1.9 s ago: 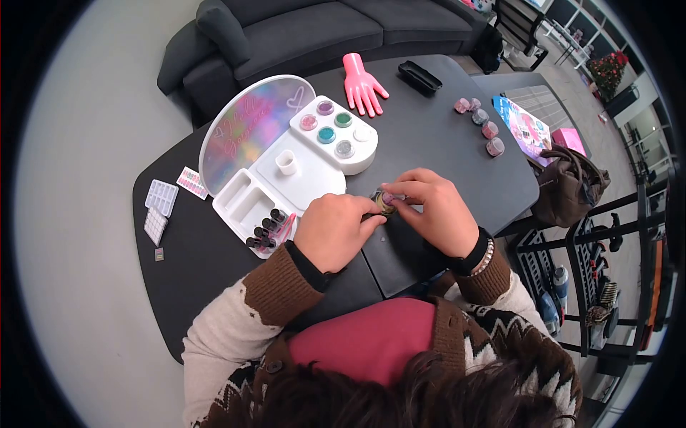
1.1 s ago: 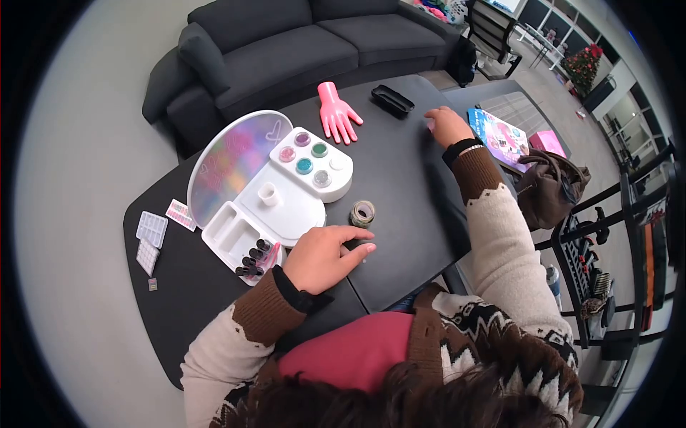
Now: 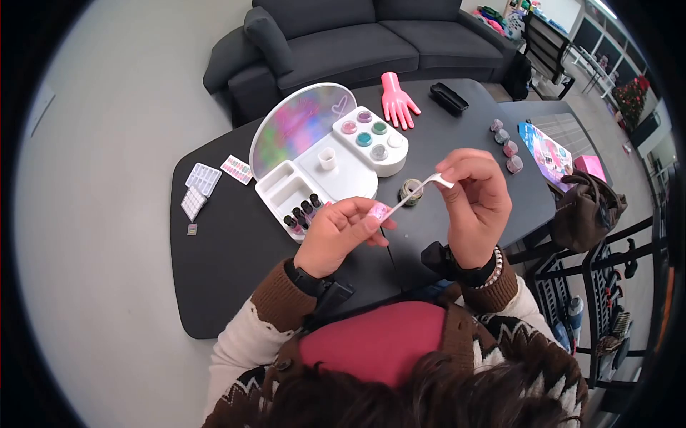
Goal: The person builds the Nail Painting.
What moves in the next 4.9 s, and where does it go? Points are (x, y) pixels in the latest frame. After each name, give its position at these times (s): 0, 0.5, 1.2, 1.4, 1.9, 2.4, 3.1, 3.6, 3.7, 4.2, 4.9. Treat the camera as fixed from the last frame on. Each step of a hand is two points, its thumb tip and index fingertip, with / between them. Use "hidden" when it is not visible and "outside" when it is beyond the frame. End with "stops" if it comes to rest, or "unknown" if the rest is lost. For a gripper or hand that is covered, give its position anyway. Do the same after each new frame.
green patterned foil roll: (411, 193) (411, 193) (411, 193) (411, 193) (411, 193) (411, 193) (411, 193) (324, 185) (282, 182) (284, 205) (292, 202)
bright pink foil roll: (381, 212) (370, 242) (359, 227) (360, 237) (414, 183) (407, 186) (411, 192) hidden hidden hidden hidden
white and pink patterned foil roll: (514, 164) (514, 164) (514, 164) (514, 164) (514, 164) (514, 164) (514, 164) (514, 164) (514, 164) (514, 164) (453, 170)
left hand: (376, 214)/(385, 207) (383, 252)/(387, 233) (379, 243)/(385, 226) (373, 241)/(383, 226) (377, 222)/(386, 200) (377, 224)/(387, 208) (377, 224)/(386, 207) (321, 196)/(306, 165) (284, 188)/(264, 154) (283, 210)/(285, 195) (399, 201)/(407, 189)
right hand: (436, 176)/(440, 170) (380, 247)/(357, 206) (387, 221)/(385, 204) (384, 240)/(374, 224) (424, 186)/(419, 173) (415, 191)/(408, 180) (416, 203)/(418, 194) (399, 221)/(389, 203) (417, 212)/(408, 193) (455, 186)/(451, 165) (465, 182)/(469, 175)

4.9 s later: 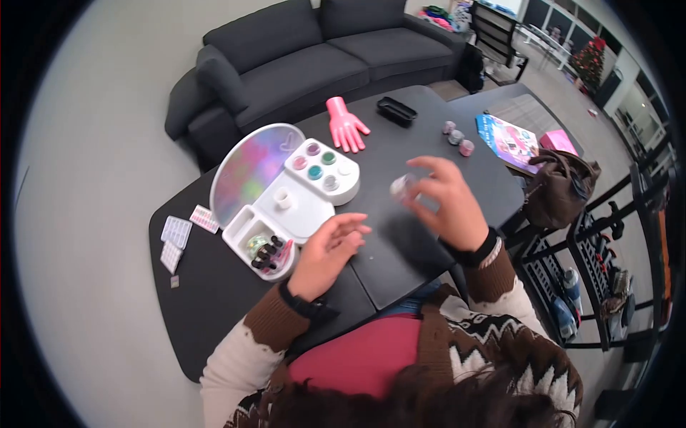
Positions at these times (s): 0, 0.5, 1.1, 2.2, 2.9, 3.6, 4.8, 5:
white and pink patterned foil roll: (402, 188) (347, 246) (356, 245) (344, 237) (357, 236) (340, 246) (334, 238) (334, 239)
rose patterned foil roll: (466, 148) (466, 148) (466, 148) (358, 239) hidden hidden hidden hidden
blue patterned foil roll: (456, 137) (456, 137) (456, 137) (456, 137) (456, 137) (456, 137) (453, 135) (409, 154)
left hand: (352, 230)/(360, 216) (339, 234)/(325, 208) (346, 237)/(345, 226) (343, 237)/(337, 220) (354, 248)/(341, 215) (334, 249)/(304, 202) (323, 242)/(321, 220) (322, 242)/(321, 221)
right hand: (415, 198)/(418, 190) (360, 256)/(355, 246) (414, 186)/(414, 165) (360, 251)/(349, 226) (359, 240)/(366, 205) (346, 262)/(351, 227) (453, 135)/(456, 125) (419, 159)/(413, 141)

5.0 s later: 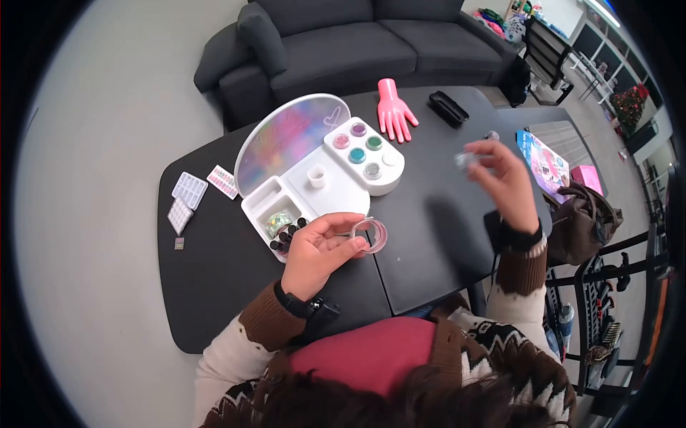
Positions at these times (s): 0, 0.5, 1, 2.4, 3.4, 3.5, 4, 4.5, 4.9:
white and pink patterned foil roll: (369, 235) (367, 245) (373, 247) (367, 268) hidden hidden hidden (362, 267) (362, 267)
blue patterned foil roll: (465, 162) (373, 247) (376, 245) hidden hidden hidden hidden hidden hidden
lilac patterned foil roll: (492, 136) (492, 136) (492, 136) (379, 261) (375, 258) (378, 264) (370, 254) (380, 274) (375, 260)
left hand: (356, 237)/(358, 212) (365, 249)/(363, 219) (366, 249)/(364, 221) (369, 265)/(372, 245) (369, 260)/(366, 212) (372, 263)/(366, 212) (360, 251)/(358, 205) (376, 284)/(365, 214) (370, 268)/(354, 201)
right hand: (472, 169)/(470, 149) (389, 256)/(381, 241) (385, 251)/(384, 222) (386, 270)/(386, 263) (376, 268)/(377, 249) (377, 270)/(378, 254) (372, 279)/(369, 270) (389, 262)/(384, 258) (381, 255)/(374, 253)

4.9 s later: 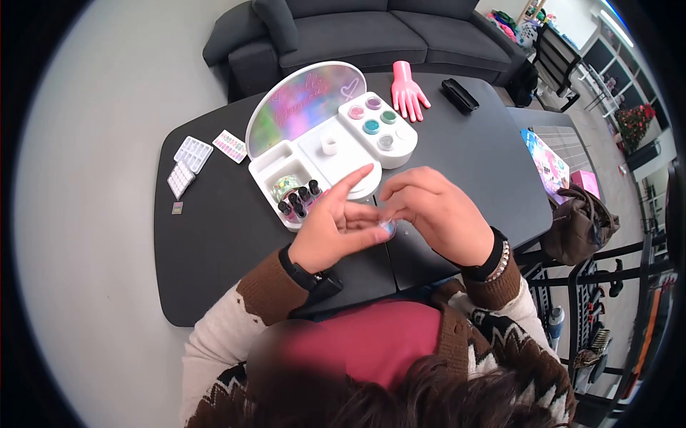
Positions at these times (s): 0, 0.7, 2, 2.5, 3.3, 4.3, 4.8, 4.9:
white and pink patterned foil roll: (379, 228) (379, 228) (299, 161) (298, 172) stops
white false nail tray: (193, 153) (193, 153) (193, 153) (193, 153) (193, 153) (195, 153) (229, 120) (251, 116)
left hand: (384, 233)/(369, 168) (363, 195)/(361, 172) (281, 180)/(277, 163) (278, 193)/(273, 186) (261, 177)/(250, 175) (201, 169)/(174, 130) (237, 152)/(206, 87) (254, 154)/(234, 84)
right hand: (397, 220)/(390, 216) (396, 229)/(393, 219) (310, 153)/(313, 162) (308, 163)/(314, 164) (317, 129)/(323, 130) (408, 147)/(416, 121) stops

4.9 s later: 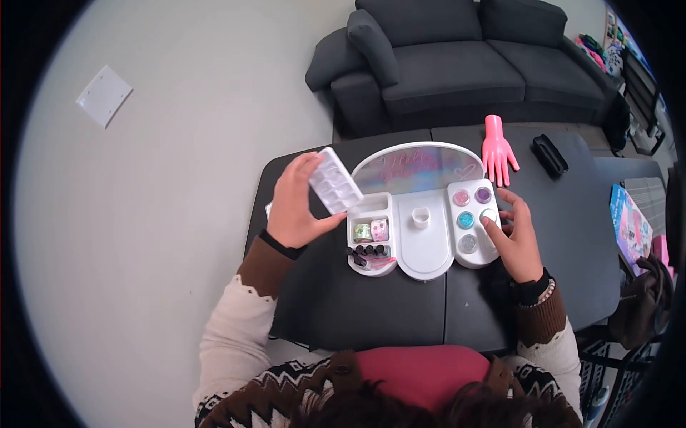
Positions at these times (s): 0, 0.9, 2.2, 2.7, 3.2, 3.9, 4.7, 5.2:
white false nail tray: (334, 181) (361, 190) stops
white false nail tray: (269, 210) hidden (362, 190) (361, 199) stops
pink nail sticker sheet: (330, 184) (330, 184) (330, 184) (331, 186) (299, 205) (363, 200) hidden hidden
tiny square gem packet: (269, 233) (269, 233) (269, 233) (269, 233) (269, 233) (269, 233) (271, 234) (284, 229)
left hand: (338, 210)/(319, 149) (314, 182)/(294, 146) (364, 200)/(363, 193) (326, 180)/(323, 154) (280, 200)/(277, 195) (351, 203)/(352, 199) (264, 236)/(255, 230) (282, 233)/(276, 228)

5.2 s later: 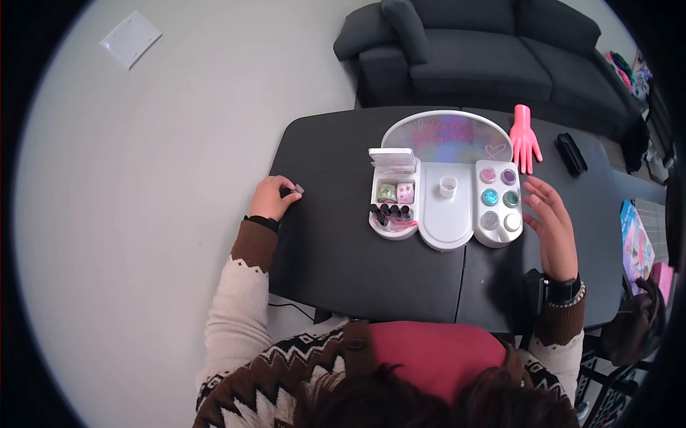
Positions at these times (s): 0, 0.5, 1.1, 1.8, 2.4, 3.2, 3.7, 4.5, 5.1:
tiny square gem packet: (298, 189) (353, 181) (384, 169) hidden hidden hidden hidden hidden hidden
pink plastic practice hand: (523, 138) (523, 138) (523, 138) (522, 139) (529, 140) (454, 176) (442, 183) (448, 190) (448, 190)
left hand: (296, 193)/(289, 187) (340, 182)/(345, 177) (378, 170)/(375, 168) (346, 181)/(328, 159) (326, 160)/(326, 153) (346, 164)/(350, 157) (329, 162)/(353, 157) (321, 179)/(365, 168) (317, 179)/(337, 194)
right hand: (534, 194)/(527, 178) (543, 201)/(534, 189) (533, 208)/(529, 195) (523, 132)/(535, 117) (523, 162)/(538, 142) (446, 216)/(449, 167) (429, 218)/(437, 179) (527, 195)/(515, 186) (551, 196)/(537, 211)

